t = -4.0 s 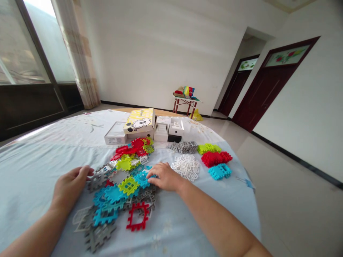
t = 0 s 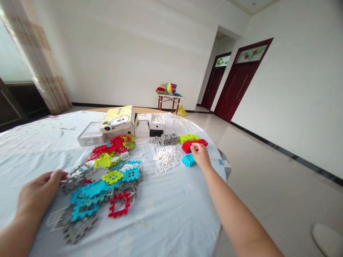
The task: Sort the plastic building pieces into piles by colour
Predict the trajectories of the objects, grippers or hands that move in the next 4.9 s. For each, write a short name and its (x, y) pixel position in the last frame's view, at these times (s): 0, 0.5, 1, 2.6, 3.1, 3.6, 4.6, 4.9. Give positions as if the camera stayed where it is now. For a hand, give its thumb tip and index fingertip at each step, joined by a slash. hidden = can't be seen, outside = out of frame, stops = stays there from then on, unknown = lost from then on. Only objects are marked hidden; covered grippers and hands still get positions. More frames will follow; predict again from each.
blue square window piece: (132, 174) (132, 175) (154, 175) (171, 179) (182, 170) stops
blue triangular piece: hidden hidden (134, 165) (134, 165) (134, 165) (134, 165) (134, 165) (147, 162)
white lattice piece: hidden hidden (136, 167) (136, 167) (136, 167) (136, 167) (136, 167) (150, 158)
right hand: (192, 148)/(191, 145) (135, 181)/(134, 171) (155, 167)/(152, 170) (172, 185)/(164, 170) (183, 174)/(177, 166) (176, 170)/(174, 164) (137, 168)/(136, 163) (149, 159)/(146, 157)

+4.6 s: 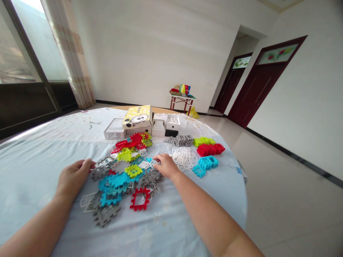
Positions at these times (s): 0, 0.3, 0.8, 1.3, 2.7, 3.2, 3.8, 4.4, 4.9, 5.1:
blue triangular piece: (150, 161) (163, 160) (165, 160) (163, 160) (195, 168) (202, 172) (213, 178) stops
white lattice piece: (153, 163) (166, 157) (181, 149) hidden hidden hidden hidden hidden hidden hidden
grey plastic building piece: (153, 175) (153, 175) (153, 175) (153, 175) (153, 175) (153, 175) (153, 179) (162, 165) (182, 138) (180, 139)
right hand: (155, 165)/(153, 160) (165, 157)/(163, 155) (182, 148)/(179, 145) (164, 163)/(164, 162) (196, 171)/(188, 167) (201, 170)/(196, 165) (152, 189)/(152, 178) (165, 167)/(166, 164) (185, 138)/(185, 136) (185, 139)/(184, 136)

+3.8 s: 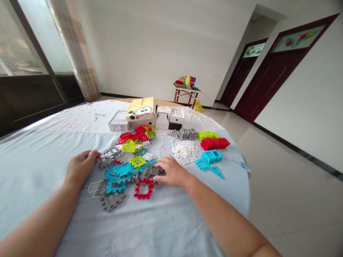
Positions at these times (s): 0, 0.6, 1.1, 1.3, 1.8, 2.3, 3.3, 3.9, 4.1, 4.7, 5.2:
grey plastic building piece: (156, 171) (165, 157) (185, 131) (184, 132) hidden hidden hidden hidden hidden hidden hidden
white lattice piece: (148, 156) (148, 156) (148, 156) (148, 156) (148, 156) (148, 157) (161, 143) hidden hidden hidden hidden
grey square frame piece: hidden (159, 168) (159, 168) (159, 168) (159, 168) (159, 168) (159, 168) (159, 168) (157, 170) (158, 157) (166, 135)
right hand: (154, 180)/(155, 169) (167, 159)/(169, 157) (189, 132)/(188, 130) (188, 133)/(188, 129) (166, 147)/(164, 145) (148, 161)/(146, 157) (163, 146)/(161, 146) (164, 157)/(161, 154) (155, 169)/(155, 166) (161, 158)/(160, 154) (171, 138)/(168, 136)

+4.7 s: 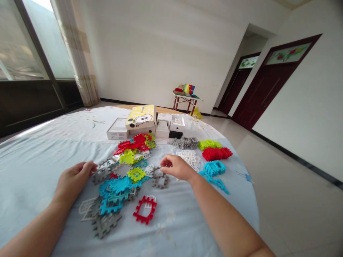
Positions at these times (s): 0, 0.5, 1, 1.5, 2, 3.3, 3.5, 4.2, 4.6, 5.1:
grey square frame piece: (159, 169) (167, 144) (169, 149) hidden hidden (169, 147) stops
small lime green piece: (151, 141) (151, 141) (151, 141) (151, 141) (149, 143) (173, 146) (198, 139) (210, 143) hidden hidden
right hand: (162, 171)/(161, 166) (172, 147)/(169, 145) (170, 152)/(168, 150) (156, 152)/(153, 149) (154, 149)/(152, 147) (172, 151)/(173, 140) (196, 142)/(198, 134) (190, 142)/(189, 137) (155, 169)/(152, 164) (151, 180)/(150, 172)

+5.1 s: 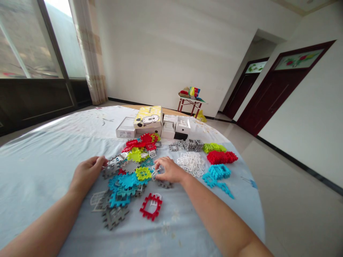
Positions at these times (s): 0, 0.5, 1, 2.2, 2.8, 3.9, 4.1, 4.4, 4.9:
white lattice piece: (156, 171) (185, 159) hidden hidden hidden hidden hidden hidden hidden
white lattice piece: (113, 162) (113, 162) (123, 160) (188, 158) hidden hidden hidden hidden hidden
white lattice piece: (152, 153) (152, 153) (152, 153) hidden (153, 153) (185, 156) hidden hidden hidden
grey square frame piece: (166, 183) (166, 183) (166, 183) (166, 183) (166, 183) (166, 183) (166, 183) (167, 180) (168, 161)
left hand: (106, 158)/(107, 164) (107, 159)/(108, 164) (133, 158)/(132, 158) (178, 143)/(175, 141) (155, 154)/(151, 154) (179, 148)/(176, 143) (171, 150)/(168, 149) (165, 187)/(169, 173) (169, 168)/(167, 157)
right hand: (157, 178)/(156, 171) (186, 161)/(185, 157) (181, 184)/(179, 184) (178, 193)/(174, 191) stops

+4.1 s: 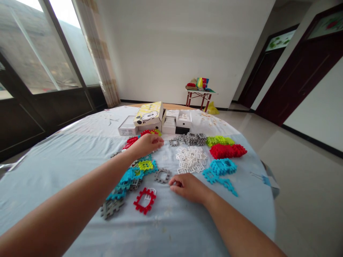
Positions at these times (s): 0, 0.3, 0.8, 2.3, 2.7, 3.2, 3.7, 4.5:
grey square frame piece: (163, 176) (163, 176) (165, 157) (175, 142) stops
lime green plastic piece: (134, 151) (134, 151) (134, 151) (135, 149) (136, 148) (139, 148) (142, 149) (217, 137)
left hand: (164, 146)/(164, 145) (159, 182)/(165, 168) (165, 164)/(165, 153) (134, 151)/(134, 148) (139, 149)/(138, 147) unknown

